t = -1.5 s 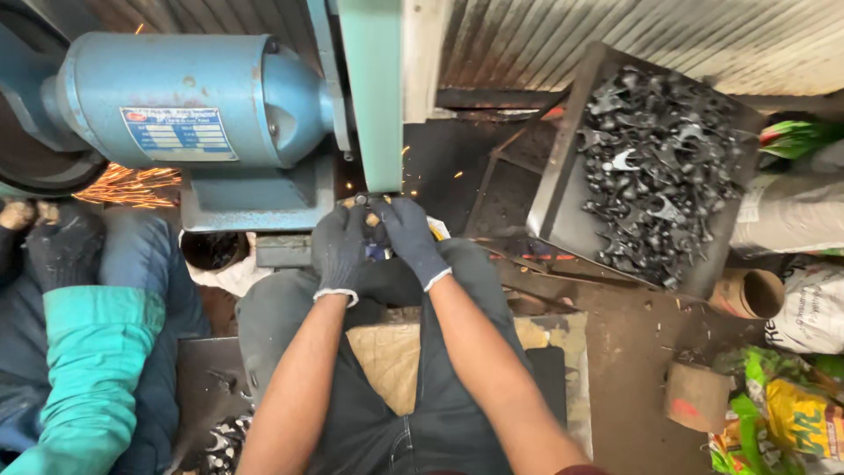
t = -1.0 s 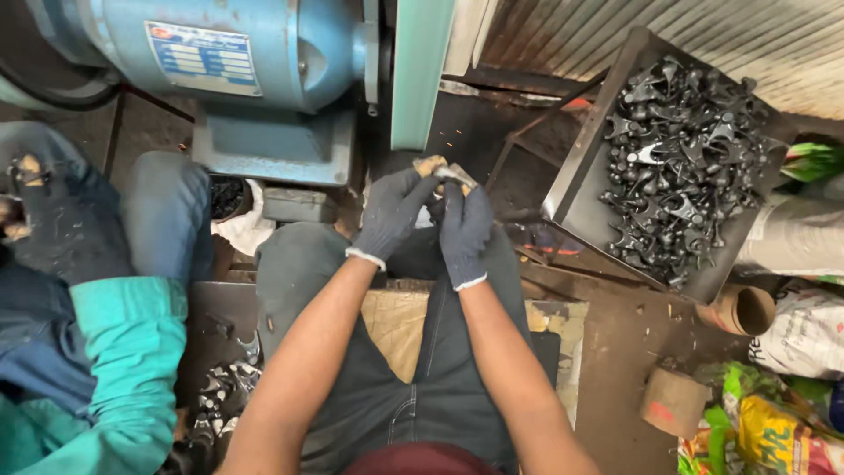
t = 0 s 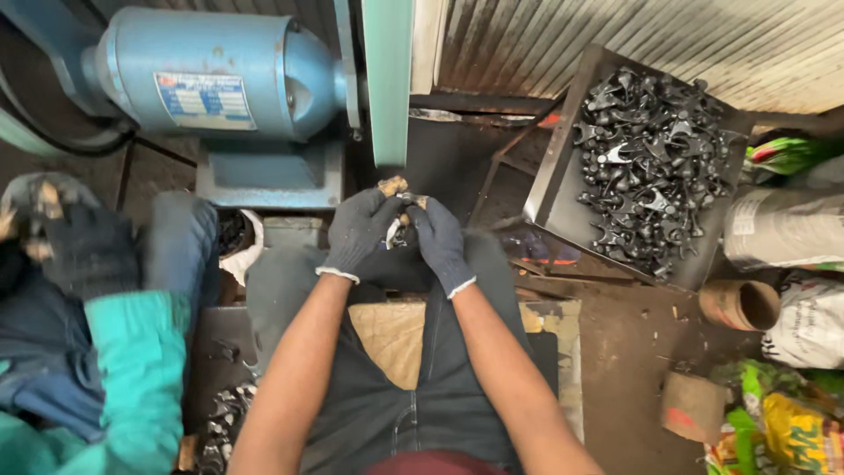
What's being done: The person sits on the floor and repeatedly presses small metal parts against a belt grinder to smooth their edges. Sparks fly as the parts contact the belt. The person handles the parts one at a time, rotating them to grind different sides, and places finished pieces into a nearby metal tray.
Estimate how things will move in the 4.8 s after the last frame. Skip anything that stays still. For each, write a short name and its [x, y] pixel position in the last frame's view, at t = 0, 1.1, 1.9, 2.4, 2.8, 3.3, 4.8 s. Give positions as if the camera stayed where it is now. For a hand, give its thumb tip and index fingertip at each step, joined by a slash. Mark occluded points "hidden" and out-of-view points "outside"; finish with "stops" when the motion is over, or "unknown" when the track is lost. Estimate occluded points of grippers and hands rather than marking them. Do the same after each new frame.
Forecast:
small forked metal part: [406, 198] [404, 180] [390, 194] [403, 188] [416, 182] [405, 212] [392, 181]
left hand: [407, 200]/[404, 194] [398, 195]/[389, 191] [386, 196]/[379, 197] [401, 186]/[396, 196] [403, 192]/[401, 198] [394, 201]/[390, 196] [390, 190]/[382, 192]
right hand: [415, 211]/[412, 203] [411, 190]/[408, 191] [403, 201]/[402, 204] [414, 191]/[411, 196] [426, 182]/[421, 190] [401, 234]/[408, 196] [391, 202]/[387, 179]

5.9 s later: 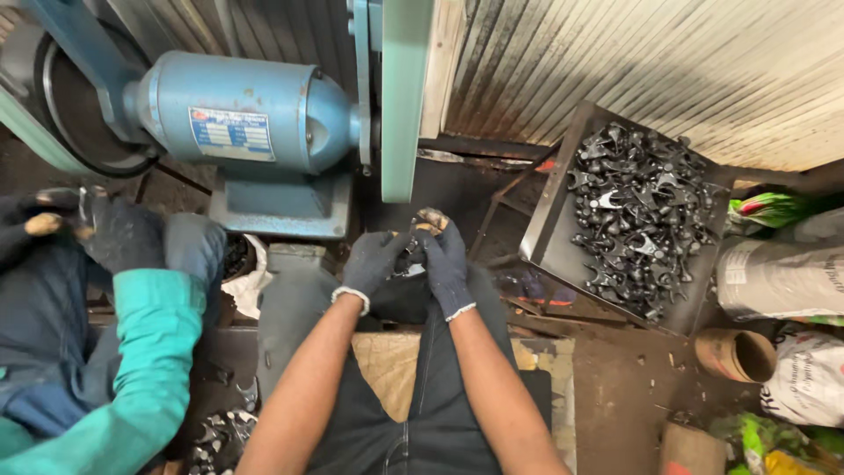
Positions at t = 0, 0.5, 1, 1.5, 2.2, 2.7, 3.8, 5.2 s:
small forked metal part: hidden hidden hidden [424, 254] [390, 224] [428, 218] [409, 231] [399, 232]
left hand: [407, 236]/[404, 246] [419, 242]/[414, 229] [436, 273]/[426, 269] [422, 263]/[419, 250] [386, 230]/[373, 239] [408, 223]/[405, 233] [414, 232]/[409, 232] [390, 232]/[384, 235]
right hand: [421, 231]/[424, 213] [431, 210]/[432, 198] [585, 246]/[593, 240] [430, 267]/[438, 246] [397, 227]/[390, 227] [436, 227]/[434, 220] [418, 242]/[421, 237] [410, 234]/[407, 238]

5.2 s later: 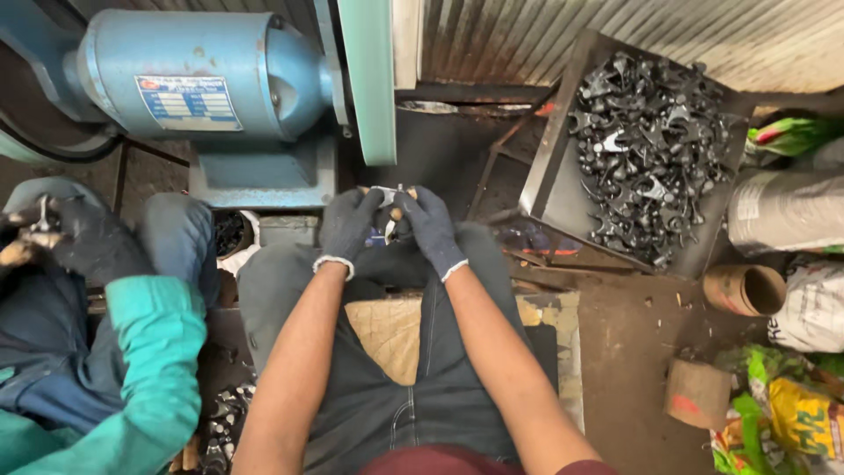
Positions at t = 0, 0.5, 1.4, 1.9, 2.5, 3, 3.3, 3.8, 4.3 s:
small forked metal part: [389, 194] [389, 179] [400, 202] [385, 196] [397, 192] [386, 174] [396, 201] [393, 182] [400, 209]
left hand: [379, 196]/[374, 199] [389, 185]/[383, 195] [392, 199]/[386, 196] [396, 214]/[386, 203] [388, 187]/[389, 186] [382, 186]/[377, 194] [391, 191]/[394, 204] [382, 189]/[384, 198] [392, 196]/[390, 210]
right hand: [400, 196]/[398, 200] [399, 186]/[396, 187] [391, 225]/[404, 201] [382, 205]/[376, 188] [389, 210]/[383, 184] [387, 195]/[381, 175] [390, 218]/[383, 194] [388, 197]/[381, 180] [411, 197]/[417, 173]

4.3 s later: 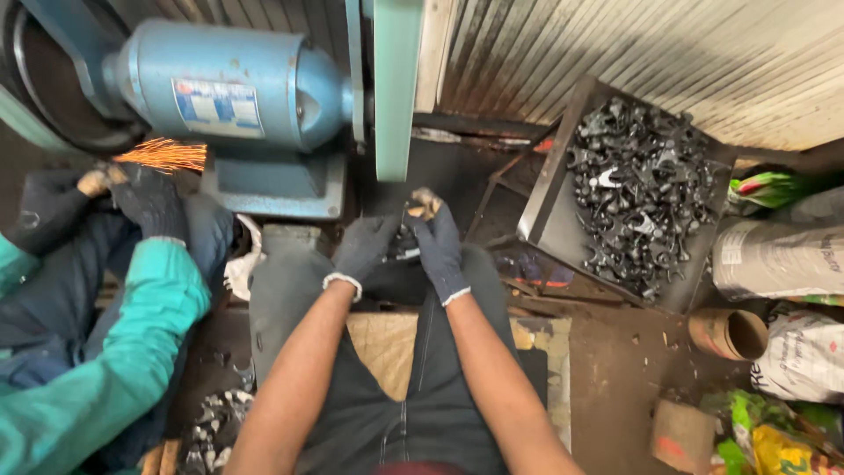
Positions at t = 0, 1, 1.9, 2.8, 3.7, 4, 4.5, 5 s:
small forked metal part: hidden hidden [419, 254] [389, 219] [388, 200] [407, 195] [405, 215] [392, 200]
left hand: [397, 213]/[394, 227] [427, 271]/[418, 261] [412, 250]/[418, 236] [385, 214]/[370, 220] [391, 199]/[388, 204] [401, 203]/[394, 215] [405, 211]/[402, 208] [389, 197]/[394, 209]
right hand: [415, 216]/[422, 193] [597, 259]/[632, 260] [425, 255]/[429, 244] [394, 217]/[393, 213] [399, 212]/[393, 204] [419, 204]/[415, 198] [412, 223]/[411, 217] [400, 209]/[396, 207]

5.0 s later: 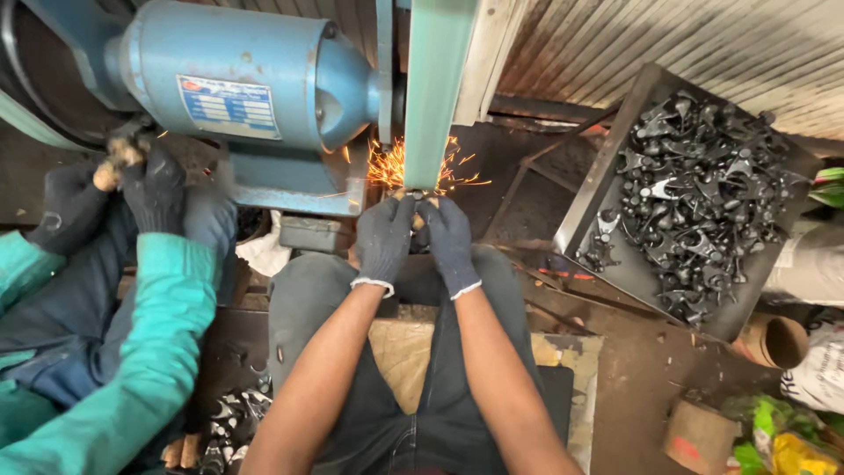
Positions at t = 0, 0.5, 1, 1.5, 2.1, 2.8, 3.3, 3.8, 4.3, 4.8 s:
small forked metal part: [418, 197] [432, 193] [416, 202] [431, 195] [445, 204] [417, 213] [431, 209] [420, 190] [423, 225] [423, 211]
left hand: [415, 196]/[420, 208] [421, 208]/[415, 201] [409, 205]/[400, 210] [424, 198]/[415, 202] [437, 210]/[429, 212] [410, 213]/[413, 211] [420, 206]/[419, 215] [409, 197]/[398, 202] [422, 228]/[416, 224] [406, 210]/[413, 215]
right hand: [426, 206]/[421, 203] [439, 205]/[432, 200] [425, 207]/[420, 204] [441, 201]/[438, 196] [446, 216]/[456, 194] [414, 223]/[410, 204] [420, 230]/[411, 200] [413, 209]/[413, 200] [417, 241]/[410, 207] [414, 224]/[408, 207]

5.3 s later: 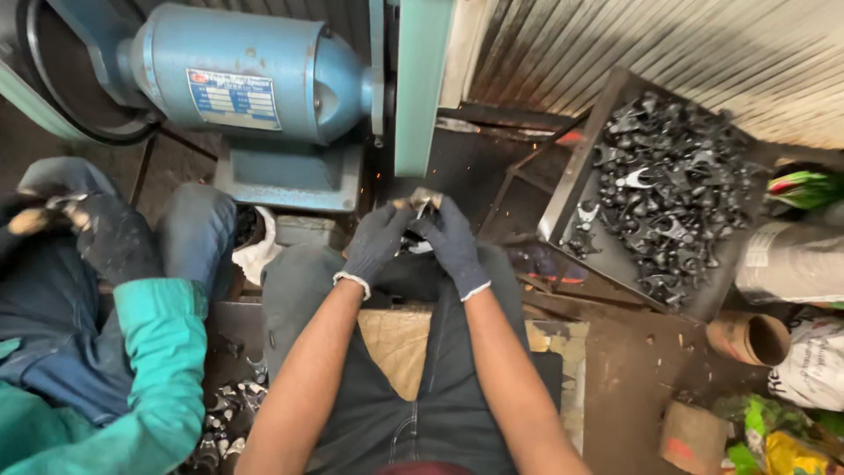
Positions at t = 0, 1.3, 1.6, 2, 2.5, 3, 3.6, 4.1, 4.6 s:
small forked metal part: [587, 215] hidden hidden [445, 212] [413, 203] [430, 179] [421, 178] [428, 197] [408, 180]
left hand: [412, 208]/[413, 209] [459, 251]/[451, 250] [456, 226]/[454, 225] [444, 224]/[435, 211] [406, 197]/[399, 200] [414, 185]/[409, 194] [415, 188]/[407, 200] [429, 200]/[416, 205] [408, 181]/[406, 195]
right hand: [420, 223]/[422, 198] [579, 195]/[594, 192] [451, 161]/[456, 151] [438, 208]/[434, 201] [416, 198]/[415, 196] [441, 187]/[436, 184] [429, 183]/[423, 181] [434, 210]/[433, 203] [418, 190]/[415, 192]

